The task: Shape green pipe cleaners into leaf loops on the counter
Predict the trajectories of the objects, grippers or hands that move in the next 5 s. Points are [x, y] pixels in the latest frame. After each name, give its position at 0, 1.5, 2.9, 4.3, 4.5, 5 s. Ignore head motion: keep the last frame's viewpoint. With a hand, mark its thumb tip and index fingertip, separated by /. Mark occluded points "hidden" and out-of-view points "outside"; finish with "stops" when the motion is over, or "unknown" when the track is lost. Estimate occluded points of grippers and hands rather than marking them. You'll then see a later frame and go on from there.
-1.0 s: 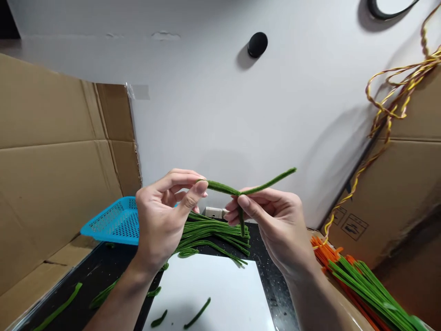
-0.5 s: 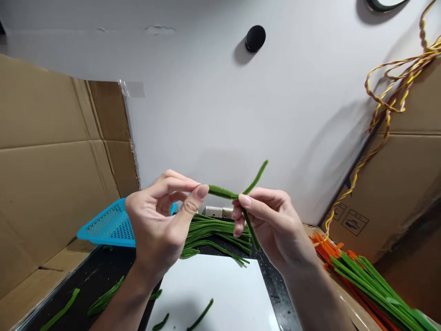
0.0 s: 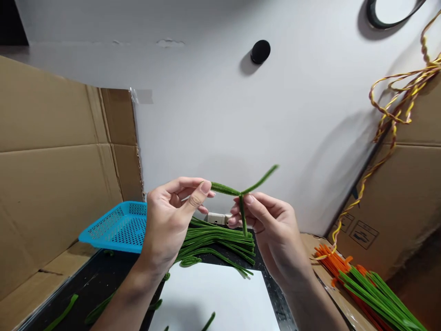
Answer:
green pipe cleaner leaf: [236, 193] [228, 201] [231, 206] [231, 213] stops
left hand: [215, 184]/[211, 186] [222, 189]/[219, 195] [229, 198]/[233, 198] [228, 204]/[232, 222] stops
right hand: [244, 195]/[236, 206] [231, 201]/[238, 223] [244, 202]/[244, 207] [239, 204]/[243, 219] [232, 210]/[236, 224] [225, 214]/[221, 214]

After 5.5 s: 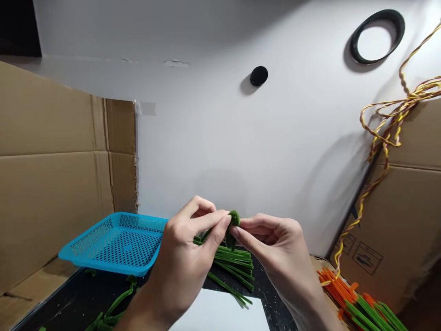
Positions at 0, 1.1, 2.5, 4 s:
left hand: [228, 217]/[237, 225] [239, 248]/[230, 218] [231, 225]/[229, 233] [238, 228]/[243, 223]
right hand: [228, 235]/[228, 224] [226, 235]/[222, 219] [243, 221]/[237, 215] [240, 228]/[244, 242]

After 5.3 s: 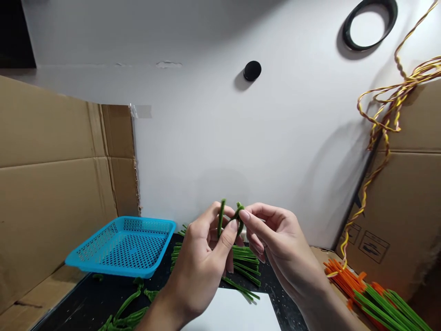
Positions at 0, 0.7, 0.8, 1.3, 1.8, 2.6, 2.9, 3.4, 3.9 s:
left hand: [242, 220]/[241, 222] [240, 217]/[240, 230] [241, 219]/[240, 235] [244, 226]/[239, 236] [244, 226]/[240, 233] [241, 215]/[230, 227] [245, 218]/[230, 229] [232, 214]/[222, 216] [233, 216]/[230, 222]
right hand: [238, 213]/[240, 226] [246, 205]/[243, 221] [246, 205]/[245, 222] [247, 206]/[244, 219] [250, 205]/[246, 212] [230, 223]/[234, 225] [234, 217]/[235, 225] [245, 211]/[248, 221] [234, 218]/[242, 228]

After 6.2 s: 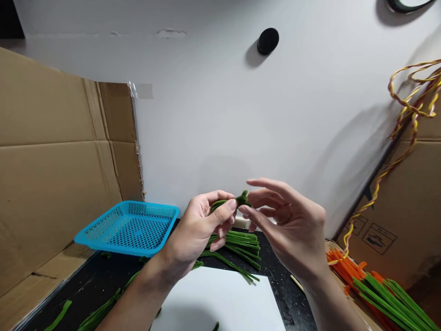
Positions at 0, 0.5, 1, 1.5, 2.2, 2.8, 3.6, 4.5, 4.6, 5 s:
green pipe cleaner leaf: [234, 202] [223, 209] [218, 208] [215, 211] [222, 197] [221, 198] [220, 195] [240, 201] [240, 201] [236, 202]
left hand: [247, 200]/[237, 207] [244, 211]/[235, 218] [246, 213]/[235, 216] [245, 218]/[237, 222] [237, 193]/[240, 209] [232, 195]/[226, 185] [238, 196]/[233, 203] [257, 212]/[253, 213] [257, 213]/[254, 219] [246, 206]/[251, 216]
right hand: [242, 206]/[246, 186] [254, 210]/[239, 207] [249, 210]/[235, 210] [248, 214]/[234, 214] [260, 212]/[246, 205] [256, 208]/[240, 208] [249, 208]/[239, 208] [242, 207]/[245, 211] [242, 207]/[246, 212] [239, 205]/[243, 211]

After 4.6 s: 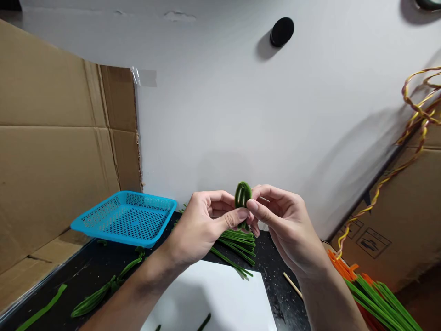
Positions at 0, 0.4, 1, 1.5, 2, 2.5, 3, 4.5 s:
green pipe cleaner leaf: [243, 197] [239, 197] [234, 196] [235, 197] [236, 197] [237, 197] [237, 201] [225, 188]
left hand: [262, 210]/[257, 215] [249, 202]/[253, 212] [248, 205]/[248, 213] [248, 205]/[246, 205] [247, 204]/[249, 211] [249, 205]/[248, 207] [252, 213]/[251, 221] [247, 201]/[239, 201]
right hand: [245, 203]/[248, 208] [242, 201]/[246, 207] [237, 199]/[239, 206] [233, 202]/[240, 208] [235, 200]/[236, 206] [233, 204]/[239, 208] [235, 203]/[238, 212] [242, 213]/[236, 220]

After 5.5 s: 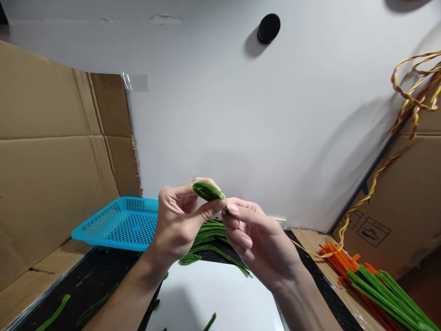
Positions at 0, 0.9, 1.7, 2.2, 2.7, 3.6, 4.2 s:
green pipe cleaner leaf: [209, 192] [204, 192] [207, 189] [208, 189] [212, 188] [221, 187] [212, 192]
left hand: [231, 202]/[223, 208] [231, 196]/[219, 204] [228, 192]/[217, 193] [225, 193]/[217, 192] [231, 194]/[221, 198] [234, 199]/[227, 182] [232, 195]/[219, 217]
right hand: [223, 205]/[229, 222] [221, 209]/[221, 220] [228, 210]/[217, 205] [223, 202]/[224, 201] [227, 202]/[224, 204] [236, 211]/[235, 206] [240, 208]/[228, 205]

